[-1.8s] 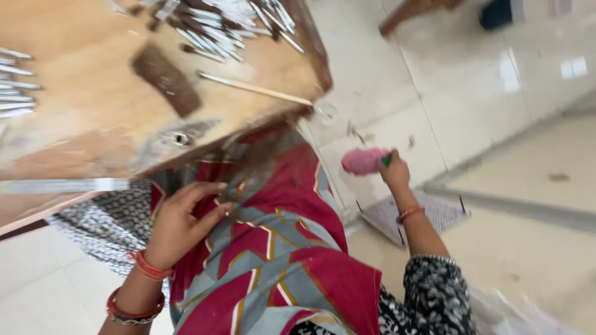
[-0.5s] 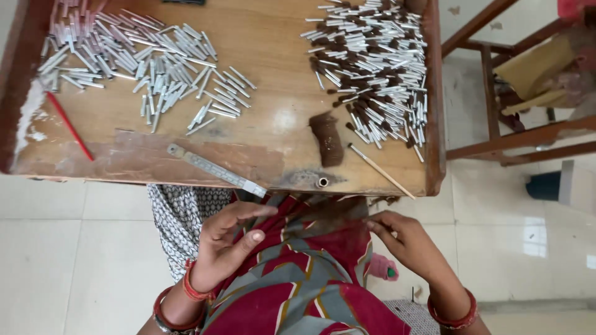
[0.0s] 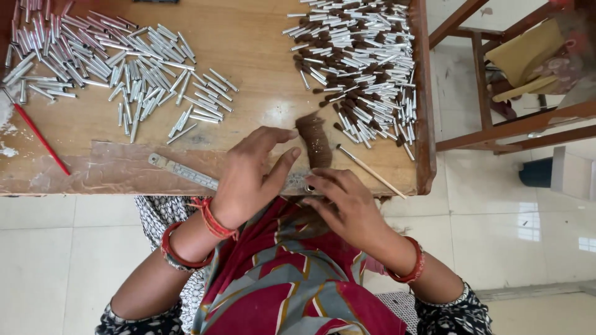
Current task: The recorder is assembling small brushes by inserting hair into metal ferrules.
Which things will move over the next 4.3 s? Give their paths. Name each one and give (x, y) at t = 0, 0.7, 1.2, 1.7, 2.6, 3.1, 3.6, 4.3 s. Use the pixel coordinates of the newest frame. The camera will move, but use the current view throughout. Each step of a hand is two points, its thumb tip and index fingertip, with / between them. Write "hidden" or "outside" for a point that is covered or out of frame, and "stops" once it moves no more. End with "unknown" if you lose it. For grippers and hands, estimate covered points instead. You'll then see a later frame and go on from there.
small brass cup mould: (310, 188) (368, 168) stops
flat bundle of brown hair: (315, 140) (321, 145) (323, 151) (320, 143) (324, 162) (319, 142) stops
left hand: (292, 152)/(290, 133) (315, 134)/(315, 120) (316, 143)/(298, 113) (307, 185)/(296, 138) (317, 165)/(326, 132) (322, 175)/(327, 119) (322, 174)/(326, 122) (300, 187)/(295, 171)
right hand: (313, 199)/(312, 176) (361, 180)/(369, 155) (376, 164)/(355, 118) (382, 179)/(354, 124) (353, 193)/(331, 181) (335, 191)/(331, 184) (339, 198)/(332, 191) (332, 205)/(327, 192)

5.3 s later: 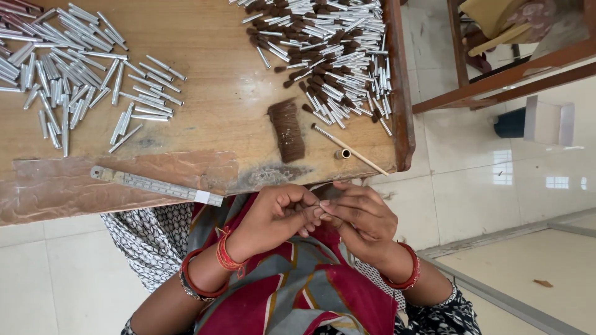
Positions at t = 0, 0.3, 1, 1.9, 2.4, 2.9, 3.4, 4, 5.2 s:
small brass cup mould: (344, 154) (344, 154) (310, 191) (293, 204) (292, 187) (291, 186) (288, 182) (289, 186) (285, 183)
small tuft of brown hair: (319, 204) (364, 183) (318, 191) (304, 201) (291, 187) (291, 186) (289, 182) (290, 185) (301, 214)
left hand: (318, 210)/(318, 214) (343, 176)/(335, 165) (297, 201)/(301, 183) (288, 213)/(277, 183) (277, 206)/(268, 186) (290, 200)/(275, 178) (283, 193)/(277, 181) (283, 196)/(276, 183) (283, 214)/(286, 212)
right hand: (326, 214)/(325, 204) (366, 191)/(371, 186) (328, 192)/(325, 184) (300, 214)/(311, 176) (295, 191)/(287, 175) (302, 193)/(291, 173) (298, 203)/(288, 173) (293, 187)/(288, 176) (314, 220)/(300, 198)

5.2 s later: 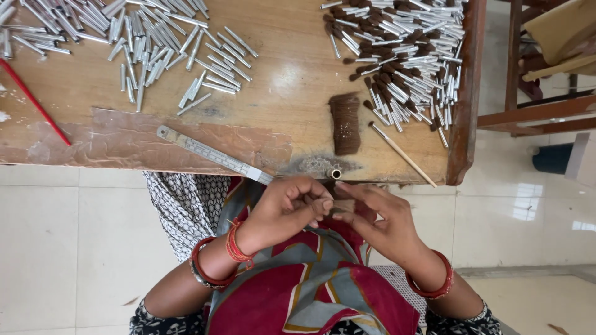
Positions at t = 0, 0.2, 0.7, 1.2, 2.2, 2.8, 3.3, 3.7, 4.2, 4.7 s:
silver metal ferrule: (195, 104) (195, 104) (195, 104) (240, 137) (335, 205) (328, 197) (330, 200) (332, 202) (331, 202) (331, 197)
small tuft of brown hair: (343, 206) (345, 208) (323, 205) (331, 201) (340, 207) (334, 199) (335, 204) (345, 208) (342, 207) (342, 200)
left hand: (325, 202)/(327, 201) (330, 204)/(332, 203) (313, 199)/(316, 201) (183, 116)/(181, 111) (323, 196)/(323, 192) (318, 191)/(316, 185) (318, 196)/(317, 190) (320, 197)/(319, 190) (323, 201)/(321, 192) (317, 198)/(315, 189)
right hand: (351, 214)/(341, 191) (345, 214)/(339, 195) (336, 206)/(331, 198) (345, 200)/(343, 190) (345, 207)/(347, 200) (339, 203)/(337, 191) (342, 209)/(339, 193) (339, 210)/(335, 187) (346, 213)/(339, 196) (336, 220)/(348, 196)

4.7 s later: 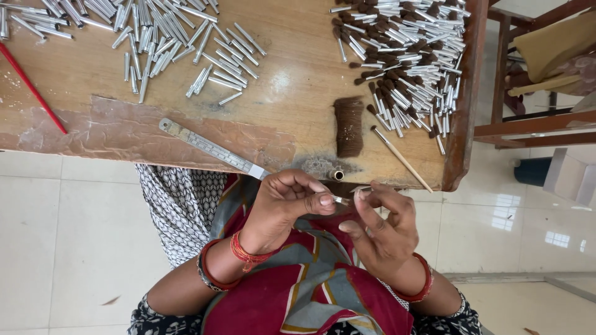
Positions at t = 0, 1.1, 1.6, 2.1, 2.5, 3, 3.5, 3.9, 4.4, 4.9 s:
thin wooden-handled brush: (402, 159) (412, 169) (361, 197) (399, 170) (397, 155) stops
silver metal ferrule: (334, 198) (307, 155) (319, 167) (309, 165) (332, 185) (334, 190) (325, 193) (290, 196) (276, 188) (290, 185)
small tuft of brown hair: (346, 202) (320, 166) (319, 162) (318, 158) (333, 183) (334, 188) (321, 193) (283, 192) (269, 183) (282, 181)
left hand: (321, 199)/(320, 189) (301, 156)/(304, 150) (313, 168)/(313, 160) (315, 176)/(315, 163) (327, 196)/(328, 184) (332, 202)/(330, 193) (320, 209)/(306, 189) (248, 189)/(242, 170) (246, 189)/(244, 167) (261, 189)/(248, 163)
right hand: (339, 221)/(354, 198) (405, 168)/(408, 156) (358, 198)/(356, 186) (395, 168)/(395, 156) (340, 190)/(340, 178) (340, 190)/(341, 186) (328, 201)/(330, 192) (299, 202)/(296, 190) (287, 196)/(280, 183) (299, 193)/(292, 179)

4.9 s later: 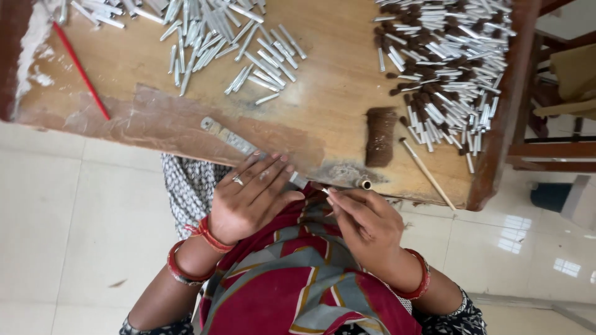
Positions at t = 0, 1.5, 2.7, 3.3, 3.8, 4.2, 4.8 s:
small brass cup mould: (366, 184) (366, 184) (366, 184) (366, 184) (366, 184) (375, 187) (377, 191)
steel ruler: (254, 152) (274, 146) stops
small tuft of brown hair: hidden hidden (377, 193) (377, 217) (383, 206) (383, 189) (390, 193)
left hand: (297, 193)/(289, 167) (379, 165)/(405, 111) (348, 178)/(348, 165) (367, 214)/(367, 214) (357, 206)/(356, 202) (368, 190)/(378, 175) (364, 194)/(382, 170)
right hand: (334, 201)/(330, 187) (391, 185)/(392, 178) (383, 200)/(384, 190) (371, 225)/(384, 204) (390, 212)/(396, 205) (387, 193)/(389, 184) (378, 203)/(393, 177)

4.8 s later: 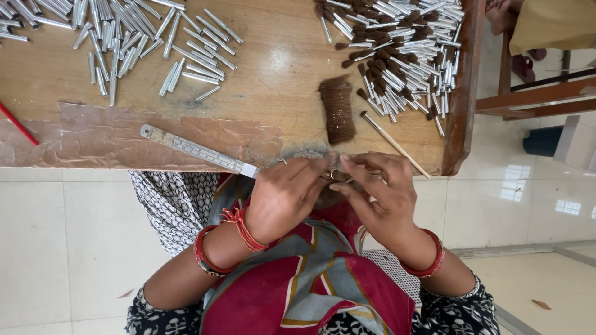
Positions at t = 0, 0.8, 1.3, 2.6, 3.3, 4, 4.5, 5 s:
small brass cup mould: (336, 175) (328, 168) (330, 167) (328, 165) stops
small tuft of brown hair: (346, 176) (329, 168) (331, 167) (329, 164) (339, 199) (340, 202) (322, 210) (327, 195)
left hand: (320, 180)/(331, 154) (312, 182)/(309, 141) (327, 181)/(317, 159) (321, 175)/(318, 159) (328, 199)/(336, 200) (326, 204)/(325, 202) (317, 211)/(320, 212) (201, 99)/(201, 88)
right hand: (338, 187)/(345, 159) (330, 178)/(329, 157) (337, 176)/(331, 155) (334, 164)/(330, 153) (347, 200)/(344, 192) (340, 211)/(338, 187) (337, 209)/(328, 201) (347, 193)/(339, 185)

